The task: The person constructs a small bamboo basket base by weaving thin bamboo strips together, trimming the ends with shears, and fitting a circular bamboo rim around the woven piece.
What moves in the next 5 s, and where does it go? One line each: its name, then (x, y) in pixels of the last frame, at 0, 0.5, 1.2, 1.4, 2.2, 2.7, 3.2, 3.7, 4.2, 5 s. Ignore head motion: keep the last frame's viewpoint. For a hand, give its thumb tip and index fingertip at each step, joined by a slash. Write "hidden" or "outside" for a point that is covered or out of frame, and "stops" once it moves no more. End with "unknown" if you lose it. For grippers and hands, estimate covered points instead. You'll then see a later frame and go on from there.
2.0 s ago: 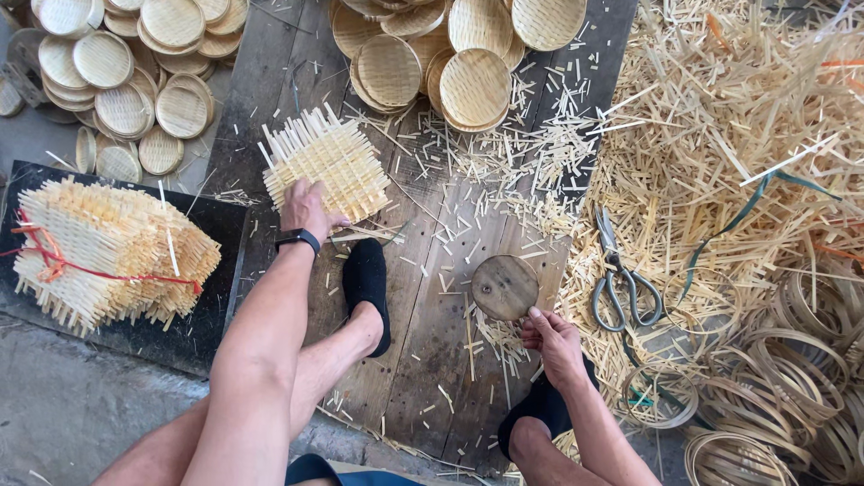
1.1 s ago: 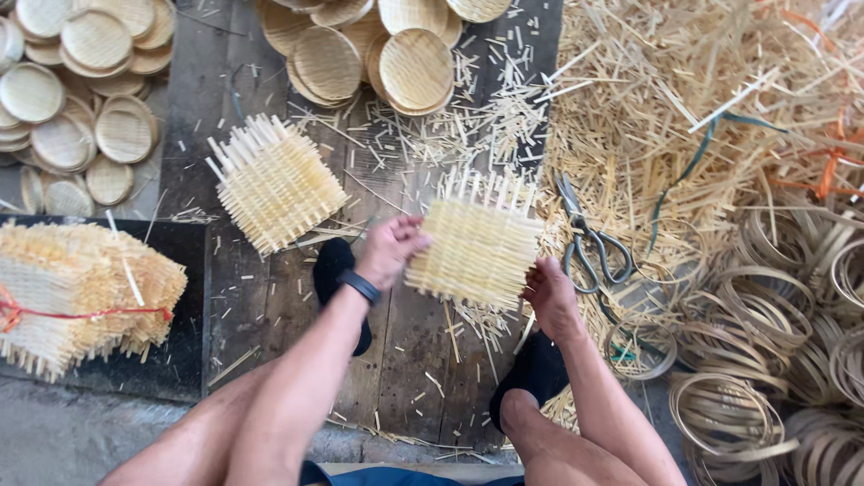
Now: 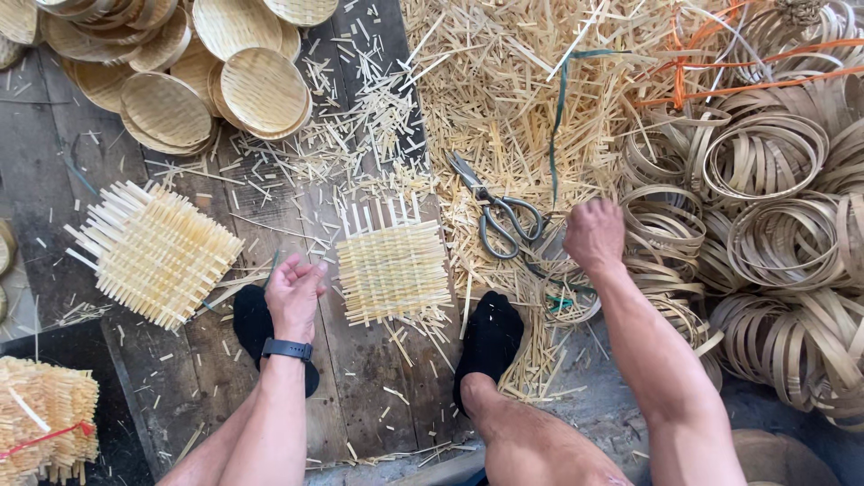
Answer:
thin bamboo rim ring: hidden (517, 236) (375, 241) (389, 244) (376, 255) (355, 274) (429, 340) (418, 355) (394, 275) (393, 270)
green plastic tie strap: (559, 111) (559, 111) (777, 118) (853, 168) (714, 250) outside outside stops
bundle of bamboo rings: (657, 243) (657, 243) (668, 277) (646, 308) (631, 310) stops
left hand: (322, 267)/(299, 257) (390, 231)/(405, 234) (327, 205)/(343, 218) (340, 204)/(355, 218) (317, 224)/(324, 239) (304, 253)/(311, 258) (382, 284)/(383, 299) (334, 245)/(359, 309) (338, 243)/(353, 255) (354, 239)/(365, 255)
right hand: (572, 217)/(580, 216) (510, 254)/(512, 228) (813, 31)/(813, 52) outside (718, 382)/(721, 404) (712, 25)/(697, 37) (409, 306)/(408, 288) (378, 326)/(368, 304) (435, 221)/(418, 237) (431, 220)/(434, 249)

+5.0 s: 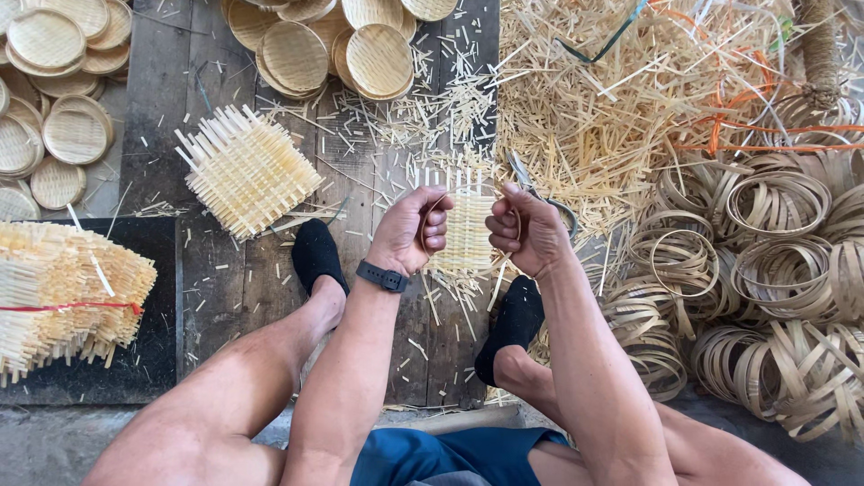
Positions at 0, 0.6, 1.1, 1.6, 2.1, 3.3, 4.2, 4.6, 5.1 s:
thin bamboo rim ring: (466, 223) (463, 238) (461, 227) (451, 226) (458, 237) (439, 224) (439, 225) (437, 232) (445, 234)
left hand: (438, 188)/(443, 205) (435, 216)/(432, 233) (444, 203)/(431, 223) (405, 190)/(415, 212) (417, 203)/(429, 224) (406, 220)/(400, 214) (407, 223)/(403, 217) (405, 226)/(403, 222) (444, 196)/(440, 198)
right hand: (512, 185)/(508, 211) (502, 225)/(502, 252) (486, 203)/(513, 235) (485, 199)/(474, 210) (488, 182)/(498, 211) (472, 219)/(475, 211) (469, 221)/(474, 213) (472, 217)/(475, 216) (433, 264)/(431, 279)

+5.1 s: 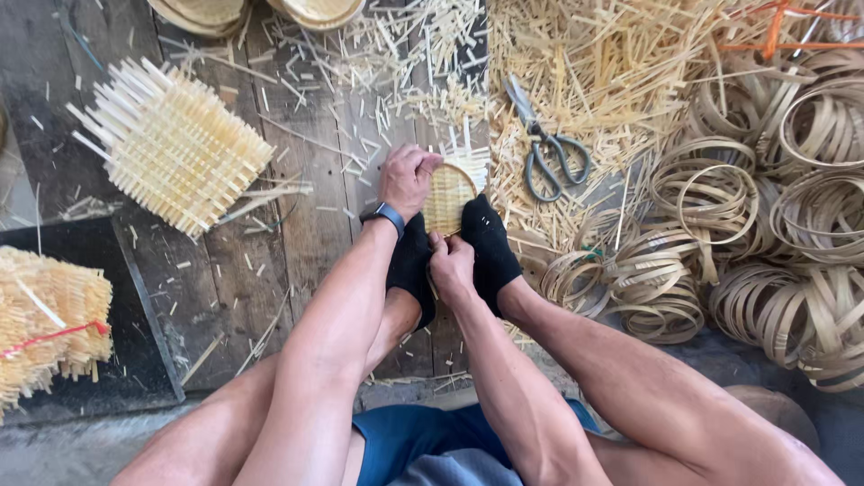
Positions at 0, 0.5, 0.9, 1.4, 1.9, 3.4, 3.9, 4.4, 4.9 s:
woven bamboo mat (small basket base): (448, 197) (441, 190) (446, 175) (482, 211) (457, 144) (467, 157) (467, 160) stops
round wooden mold with handle: hidden hidden (443, 199) (461, 215) (446, 167) (454, 177) stops
metal shears: (544, 143) (544, 143) (544, 143) (536, 163) (548, 195) (513, 182) (523, 178) stops
thin bamboo rim ring: (445, 200) (440, 198) (440, 178) (461, 213) (445, 165) (453, 175) stops
left hand: (440, 157)/(436, 158) (432, 154)/(431, 161) (441, 175)/(431, 154) (447, 237)/(458, 203) (445, 187)/(450, 150) (454, 196)/(454, 162) (460, 206)/(458, 170) (446, 200)/(465, 181) (459, 197)/(445, 166)
right hand: (435, 234)/(435, 248) (463, 177)/(466, 184) (575, 121)/(587, 127) (547, 209)/(562, 185) (544, 223)/(564, 214) (536, 189)/(552, 183) (546, 180)/(563, 177) (536, 189)/(564, 170) (539, 197)/(564, 172)

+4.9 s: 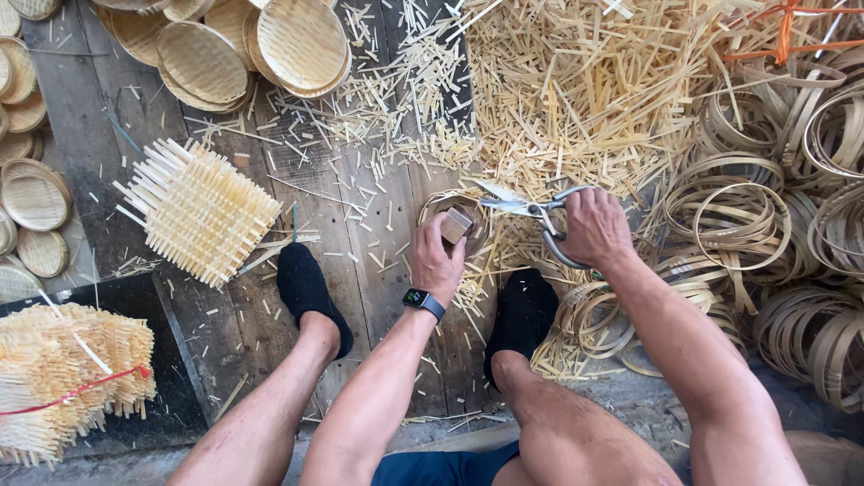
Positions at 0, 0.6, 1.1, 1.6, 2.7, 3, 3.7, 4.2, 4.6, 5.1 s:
woven bamboo mat (small basket base): (454, 221) (457, 221) (460, 223) (456, 225) (466, 239) (467, 234) (458, 237) (460, 249) (459, 239) (460, 236)
round wooden mold with handle: (456, 225) (459, 225) (464, 227) (459, 227) (468, 239) (467, 233) (461, 236) (457, 269) (461, 263) (467, 256)
metal shears: (539, 211) (520, 207) (526, 211) (537, 213) (573, 171) stops
thin bamboo rim ring: (455, 224) (458, 223) (461, 225) (456, 226) (466, 239) (467, 234) (458, 237) (460, 249) (459, 239) (460, 236)
left hand: (463, 239)/(443, 212) (445, 239)/(465, 215) (467, 248)/(473, 224) (474, 236)/(463, 216) (444, 230)/(439, 221) (442, 222)/(434, 218) (436, 250)/(441, 247) (453, 254)/(456, 244) (447, 253)/(443, 233) (459, 238)/(457, 221)
right hand: (551, 230)/(579, 201) (534, 229)/(560, 200) (537, 231)/(568, 202) (544, 232)/(575, 211) (495, 224)/(496, 225) (492, 214)/(495, 216) (489, 250)/(494, 246) (475, 252)/(466, 240) (476, 252)/(495, 222) (474, 257)/(476, 255)

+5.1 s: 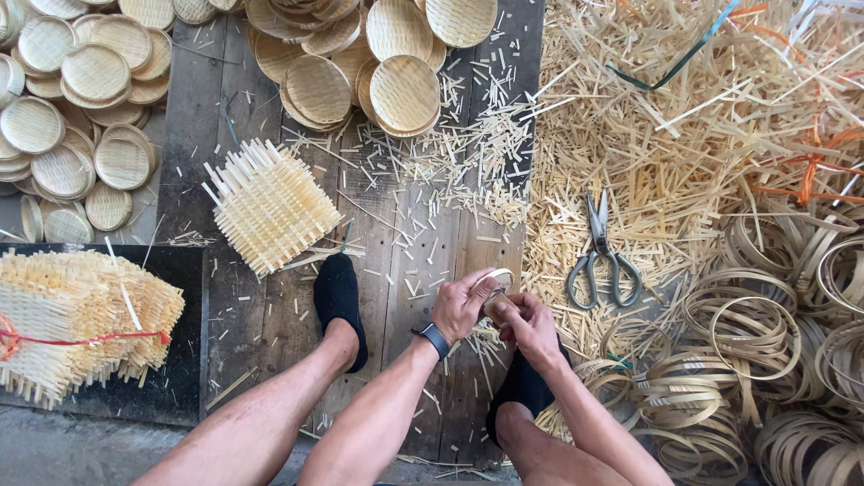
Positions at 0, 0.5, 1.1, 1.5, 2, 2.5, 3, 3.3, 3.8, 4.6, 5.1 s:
woven bamboo mat (small basket base): (490, 283) (455, 218) (459, 2) stops
round wooden mold with handle: (495, 302) (523, 299) (483, 282) (482, 273) (480, 268) (481, 269) hidden hidden hidden hidden hidden
thin bamboo rim ring: (490, 283) (455, 218) (459, 2) stops
square woven bamboo mat: (274, 209) (274, 209) (274, 209) (269, 197) (309, 205) (300, 199) (485, 269) (481, 268) (488, 261) (510, 283) (510, 283)
square woven bamboo mat: hidden hidden hidden hidden (279, 206) (281, 220) (344, 222) stops
thin bamboo rim ring: hidden hidden hidden hidden hidden hidden hidden hidden hidden (631, 333) (574, 397)
left hand: (496, 281)/(494, 268) (435, 184)/(433, 194) (466, 277)/(461, 261) (309, 244)/(288, 206) (342, 247)/(328, 228) (265, 217)/(258, 219) (450, 258)/(430, 241) (451, 267)/(442, 256) (459, 261)/(446, 247) (610, 288)/(614, 279) (547, 280)/(563, 328)
right hand: (501, 305)/(501, 305) (551, 300)/(528, 296) (507, 282)/(501, 287) (506, 288)/(499, 299) (507, 287)/(501, 298) (508, 288)/(503, 297) (520, 276)/(522, 270) (511, 278)/(517, 270) (638, 278)/(649, 274) (700, 314)/(700, 315) (568, 354)/(555, 326)

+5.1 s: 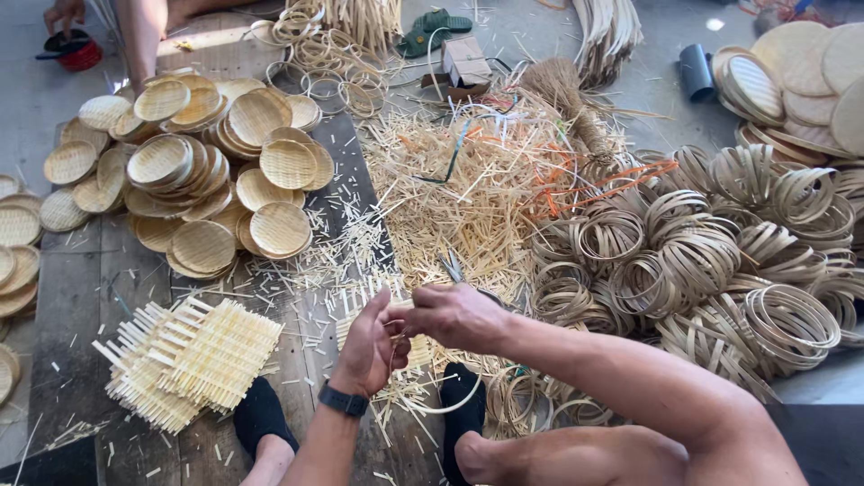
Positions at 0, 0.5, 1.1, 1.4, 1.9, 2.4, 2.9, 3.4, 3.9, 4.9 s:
thin bamboo rim ring: (432, 362) (414, 366) (382, 333) (374, 322) (379, 327) (376, 333) (382, 329) (382, 334) (380, 337) (390, 333)
left hand: (382, 290)/(406, 319) (349, 295)/(372, 332) (348, 293)/(350, 309) (348, 297)/(341, 316) (348, 318)/(344, 317) (347, 335)/(342, 332) (355, 336)/(348, 333) (355, 342)/(349, 337) (354, 341)/(348, 337) (379, 300)/(381, 301)
right hand: (413, 332)/(397, 316) (384, 343)/(381, 335) (396, 278)/(402, 301) (384, 284)/(413, 306) (404, 306)/(409, 305) (402, 318)/(406, 311) (405, 313)/(408, 309) (406, 320)/(409, 316) (402, 324)/(407, 319) (390, 361)/(385, 374)

